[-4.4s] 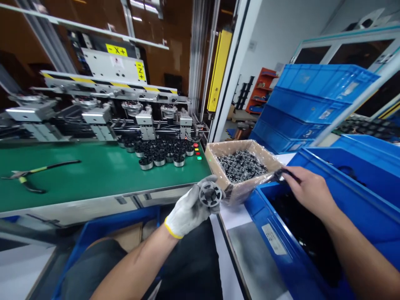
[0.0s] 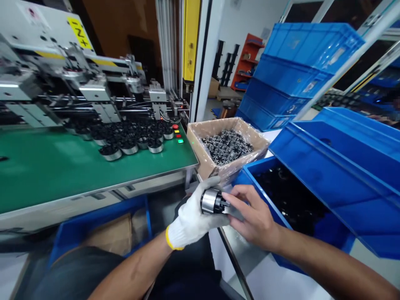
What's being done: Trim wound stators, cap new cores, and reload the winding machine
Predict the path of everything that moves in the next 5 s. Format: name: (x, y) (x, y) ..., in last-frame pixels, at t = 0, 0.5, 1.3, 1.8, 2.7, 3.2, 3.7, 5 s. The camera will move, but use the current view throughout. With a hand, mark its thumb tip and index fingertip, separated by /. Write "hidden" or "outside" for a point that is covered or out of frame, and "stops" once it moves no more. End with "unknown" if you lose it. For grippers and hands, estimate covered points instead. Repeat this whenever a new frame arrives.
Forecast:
steel stator core: (209, 201) (208, 204) (206, 207) (206, 207) (214, 212) (235, 199) hidden (225, 213)
black plastic end cap: (202, 200) (201, 203) hidden hidden hidden hidden hidden (225, 203)
black plastic end cap: (220, 203) (219, 207) (216, 210) (218, 209) (222, 215) (243, 200) hidden hidden
left hand: (228, 221)/(217, 182) (224, 227)/(219, 186) (219, 226)/(218, 189) (220, 225)/(218, 189) (222, 226)/(218, 193) (237, 197)/(239, 181) unknown
right hand: (230, 209)/(223, 196) (230, 214)/(220, 206) (225, 217)/(219, 205) (226, 216)/(218, 206) (231, 213)/(226, 214) (250, 203)/(246, 188) (245, 201)/(240, 185) (229, 218)/(230, 195)

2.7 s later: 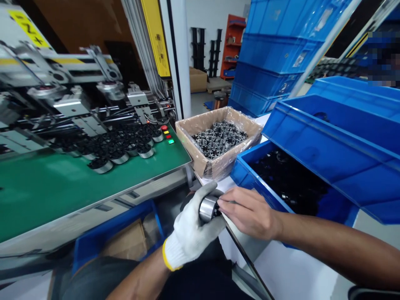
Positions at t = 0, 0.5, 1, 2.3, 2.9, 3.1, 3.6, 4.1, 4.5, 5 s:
steel stator core: (208, 208) (230, 191) hidden (214, 209) (215, 206) (216, 205) (59, 198) (60, 164) stops
black plastic end cap: hidden hidden hidden (217, 198) (215, 195) (216, 195) (62, 190) (62, 171) (61, 158) (61, 158)
black plastic end cap: (217, 210) (235, 191) hidden hidden hidden hidden hidden hidden hidden hidden
left hand: (218, 220)/(212, 188) (232, 189)/(233, 172) unknown
right hand: (224, 207)/(218, 208) (240, 194)/(231, 180) (237, 193)/(228, 177) (222, 212)/(217, 190) (221, 213)/(219, 195) (226, 206)/(217, 197) unknown

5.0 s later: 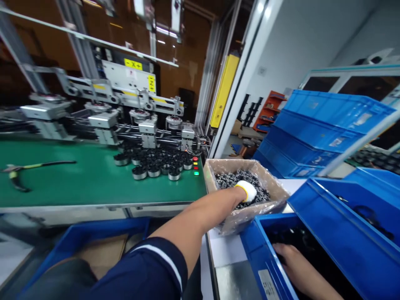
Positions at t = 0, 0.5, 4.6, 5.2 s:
steel stator core: hidden (204, 232) hidden (176, 240)
left hand: (258, 201)/(255, 195) (200, 217)/(213, 217) outside (175, 271)/(188, 215)
right hand: (275, 260)/(266, 260) (282, 234)/(279, 230) unknown

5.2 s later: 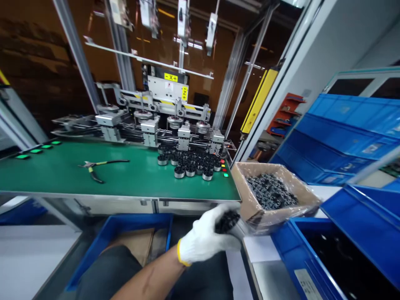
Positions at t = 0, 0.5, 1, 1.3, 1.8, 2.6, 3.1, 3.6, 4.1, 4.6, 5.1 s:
steel stator core: (232, 227) (249, 231) (255, 234) (253, 236) (257, 244) (250, 240) (254, 249) (257, 247) (259, 251) (274, 239) outside
black plastic end cap: (227, 221) (257, 236) (264, 239) (263, 241) (249, 240) hidden hidden hidden hidden (265, 234) (269, 237)
black plastic end cap: hidden (317, 220) (281, 239) (287, 245) (275, 249) (267, 243) (268, 257) (267, 259) (270, 261) (287, 287) outside
left hand: (238, 250)/(237, 207) (253, 242)/(255, 213) (274, 258)/(257, 213) (274, 267)/(257, 218) (281, 288)/(260, 224) (265, 256)/(261, 226) (265, 281)/(259, 227) (259, 272)/(262, 230) (267, 270)/(263, 234) (274, 245)/(274, 227) (299, 276)/(300, 272)

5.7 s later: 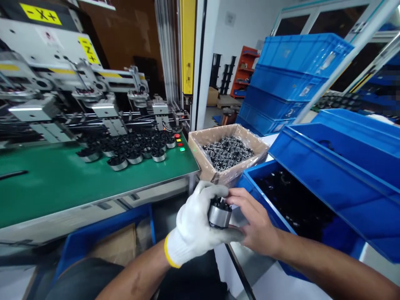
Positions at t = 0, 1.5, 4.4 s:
steel stator core: (219, 216) (230, 212) (62, 151)
black plastic end cap: (220, 204) (233, 202) (58, 146)
left hand: (234, 232)/(224, 193) (225, 226)/(224, 197) unknown
right hand: (225, 218)/(226, 203) (229, 215)/(225, 205) (265, 187)/(258, 188)

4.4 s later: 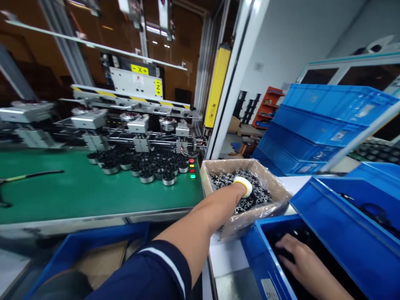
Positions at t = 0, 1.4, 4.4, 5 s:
steel stator core: hidden (202, 271) (203, 283) (196, 267)
black plastic end cap: hidden (210, 288) hidden (189, 259)
black plastic end cap: hidden hidden (269, 260) (201, 286)
right hand: (283, 252)/(272, 249) (219, 298)/(213, 279) (260, 261)/(268, 258) (217, 298)/(208, 279)

